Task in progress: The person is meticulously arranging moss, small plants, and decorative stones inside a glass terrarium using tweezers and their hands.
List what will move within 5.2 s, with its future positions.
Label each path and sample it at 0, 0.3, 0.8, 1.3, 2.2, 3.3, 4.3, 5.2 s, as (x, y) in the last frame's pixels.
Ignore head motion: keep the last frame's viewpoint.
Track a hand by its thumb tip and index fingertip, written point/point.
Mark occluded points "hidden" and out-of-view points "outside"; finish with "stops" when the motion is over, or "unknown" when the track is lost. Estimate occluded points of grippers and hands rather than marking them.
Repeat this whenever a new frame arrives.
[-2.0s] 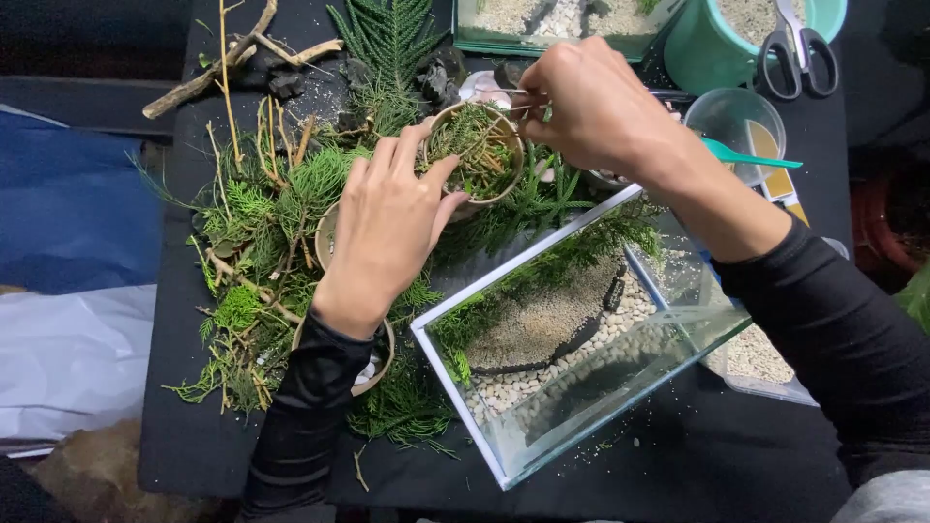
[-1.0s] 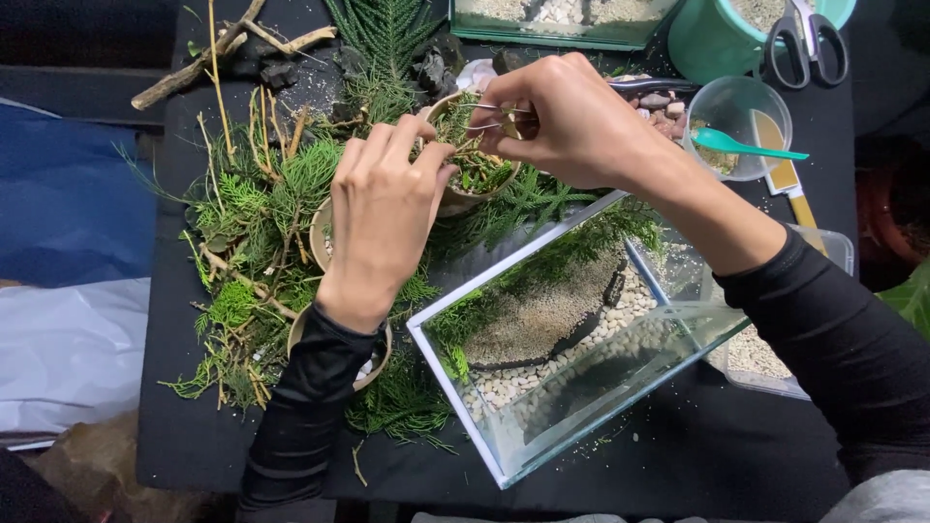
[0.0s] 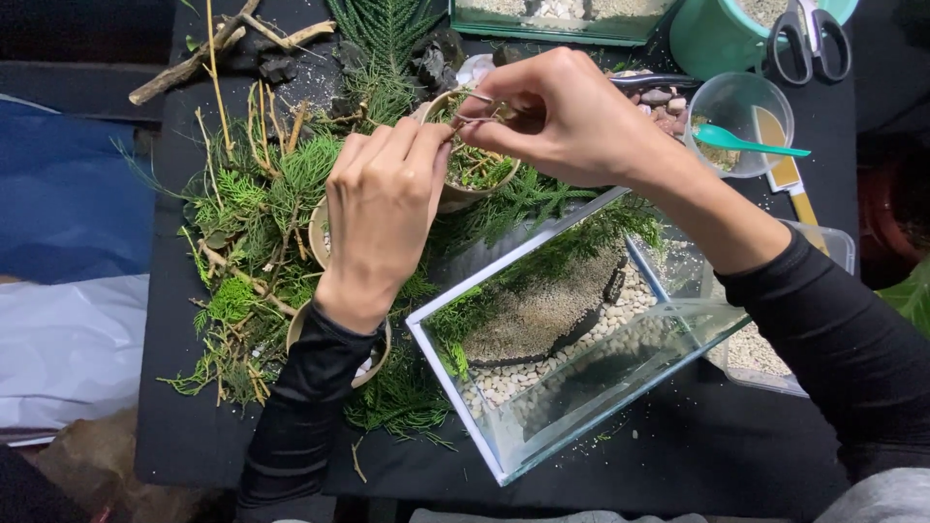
metal tweezers: (491, 109) (495, 101) (518, 94) (510, 116) (495, 151) stops
black-handled cutting pliers: (651, 81) (651, 81) (651, 81) (655, 104) (658, 128) (534, 123) (523, 121) (505, 92)
small brown twig: (459, 129) (466, 134) (464, 134) (478, 135) (458, 124) (443, 118) (446, 115) (430, 125)
left hand: (447, 150)/(445, 132) (456, 151)/(448, 136) (465, 136)/(434, 123) (463, 145)/(458, 136) (437, 140)/(428, 128) (429, 141)/(422, 119) (431, 143)/(422, 116) (421, 145)/(415, 127)
right hand: (464, 135)/(466, 133) (468, 125)/(481, 133) (481, 136)/(492, 137) (549, 117)/(534, 84) (573, 88)/(572, 51) (504, 147)/(509, 117) (477, 134)/(497, 138) (470, 109)/(496, 144)

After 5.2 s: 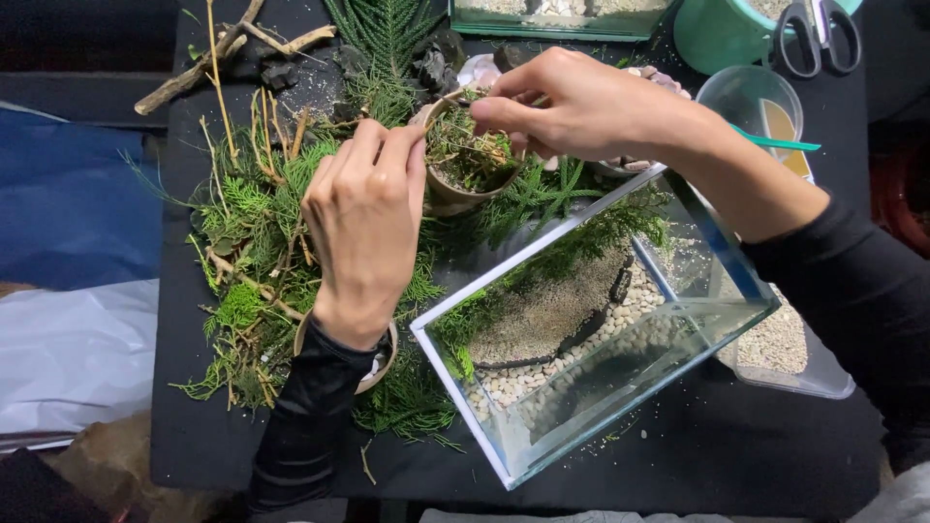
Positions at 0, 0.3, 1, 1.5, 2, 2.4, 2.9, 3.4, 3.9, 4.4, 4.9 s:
metal tweezers: (496, 153) (496, 153) (496, 153) (496, 153) hidden hidden hidden hidden (515, 119) (613, 239) (602, 220)
black-handled cutting pliers: (501, 100) (581, 83) (634, 97) (637, 99) (643, 114) stops
small brown twig: (432, 128) (429, 136) (450, 135) (460, 143) (480, 148) (500, 153) (469, 170) hidden hidden hidden (529, 203)
left hand: (423, 148)/(416, 131) (426, 148)/(420, 135) (439, 155)/(430, 142) (448, 160)/(438, 142) (469, 169)/(460, 163) (488, 182)/(465, 167) (469, 183)/(456, 181) (470, 180)/(455, 188) (480, 186)/(463, 193) (510, 206)/(491, 218) (512, 204)/(493, 217)
right hand: (471, 111)/(497, 145) (563, 95)/(547, 84) (615, 118)/(622, 77) (604, 93)/(619, 38) (471, 173)/(473, 166) (504, 150)/(502, 131) (482, 194)/(467, 166) (488, 165)/(487, 130) (534, 149)/(505, 109) (612, 261)/(606, 234) (592, 237)/(578, 212)

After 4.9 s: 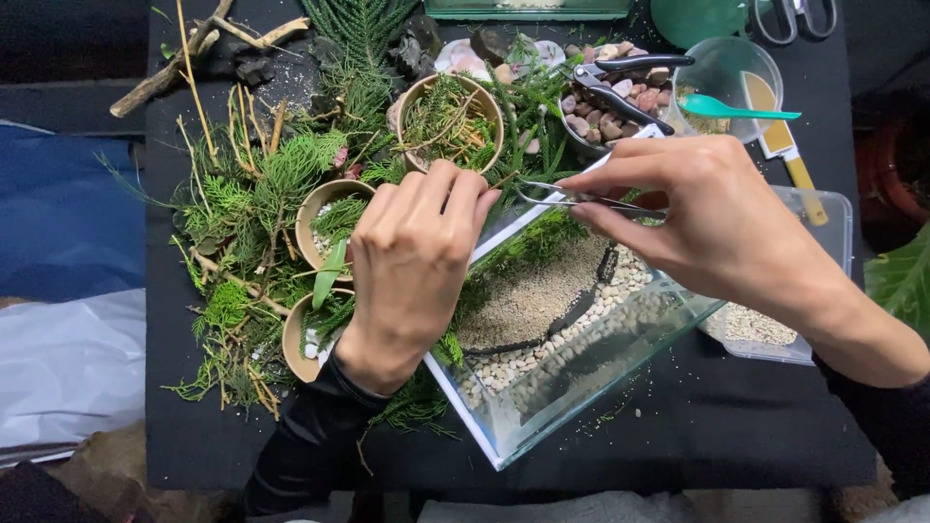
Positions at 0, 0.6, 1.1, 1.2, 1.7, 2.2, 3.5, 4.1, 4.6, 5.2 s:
metal tweezers: (581, 198) (579, 195) (576, 312) (569, 320) hidden hidden hidden hidden hidden hidden
small brown twig: (507, 185) (508, 183) (531, 322) hidden hidden hidden hidden hidden hidden hidden
left hand: (491, 186)/(472, 200) (493, 189)/(469, 204) (520, 210)/(472, 196) (529, 222)/(493, 203) (546, 314)/(521, 306) (492, 352)/(492, 348) (508, 329)/(505, 340) (499, 328)/(498, 340) stops
right hand: (570, 214)/(556, 190) (570, 210)/(555, 187) (608, 313)/(578, 296) (589, 321)/(568, 298) (573, 306)/(581, 300) (572, 303)/(579, 308) (558, 303)/(577, 311) (557, 300)/(575, 312) (553, 300)/(569, 311) (550, 304)/(561, 310)

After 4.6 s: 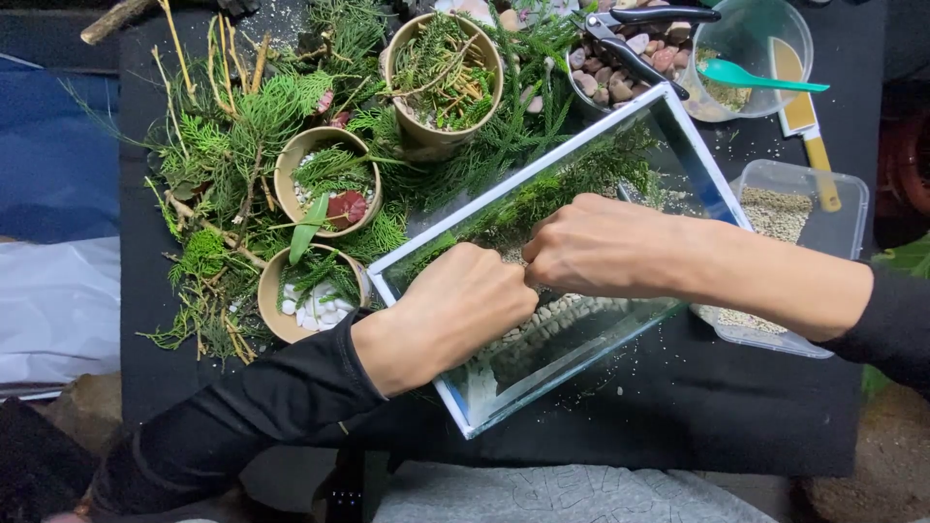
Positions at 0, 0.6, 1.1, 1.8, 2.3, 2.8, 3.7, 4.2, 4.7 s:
metal tweezers: hidden hidden hidden hidden hidden hidden (753, 124) (495, 59) (451, 80)
left hand: (485, 296)/(485, 306) (483, 292)/(483, 305) (471, 281)/(480, 295) (491, 274)/(461, 279) (489, 274)/(457, 279) (486, 272)/(458, 272) (449, 227)/(413, 233) (439, 217)/(441, 201) (451, 216)/(446, 202)
right hand: (546, 266)/(562, 279) (543, 271)/(554, 278) (567, 272)/(561, 272) (544, 280)/(560, 289) (541, 283)/(557, 294) (529, 287)/(555, 293) (750, 158)/(736, 75) (501, 87)/(483, 58) (471, 94)/(482, 86)

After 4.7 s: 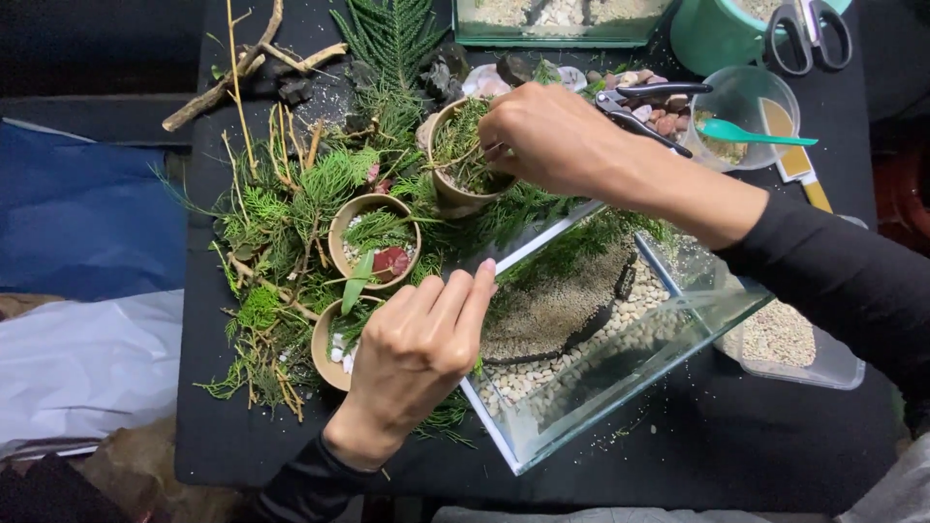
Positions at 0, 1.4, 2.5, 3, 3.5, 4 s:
metal tweezers: (477, 154) (586, 268) (580, 285) (588, 289) (596, 321) (578, 337)
tiny green sprig: hidden (544, 266) (544, 278) (553, 286) (559, 312) hidden
left hand: (489, 275)/(483, 263) (530, 278)/(525, 263) (523, 272)/(532, 260) (546, 285)/(539, 258) (536, 277)/(530, 247) (528, 271)/(528, 245)
right hand: (494, 165)/(503, 158) (607, 293)/(589, 255) (616, 304)/(588, 273) (627, 301)/(598, 276) (630, 311)/(603, 298) (590, 309)/(613, 312)

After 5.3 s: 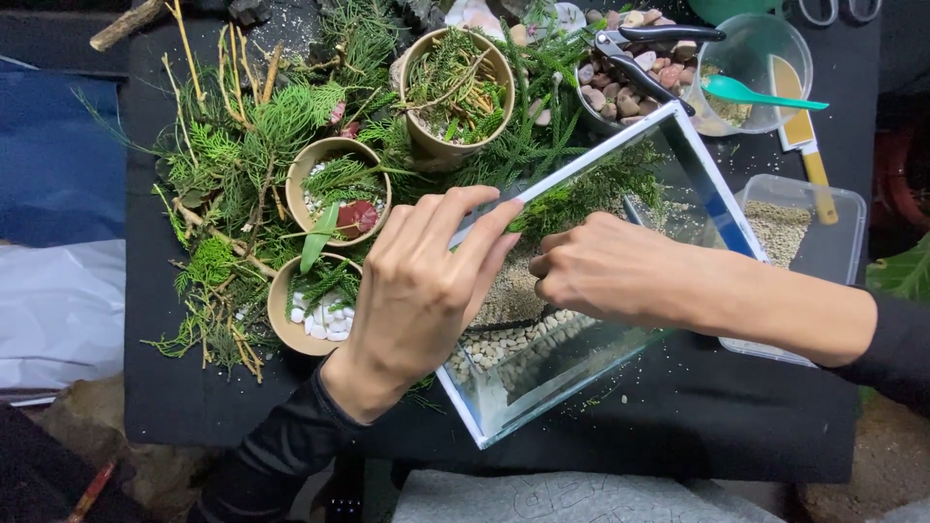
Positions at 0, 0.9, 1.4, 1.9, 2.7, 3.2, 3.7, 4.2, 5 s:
right hand: (570, 274)/(591, 284) (562, 282)/(582, 286) (561, 281)/(582, 285) (578, 269)/(598, 275) (568, 266)/(566, 278) (556, 270)/(563, 280) (550, 274)/(553, 283) (545, 282)/(552, 290) (528, 286)/(536, 298)

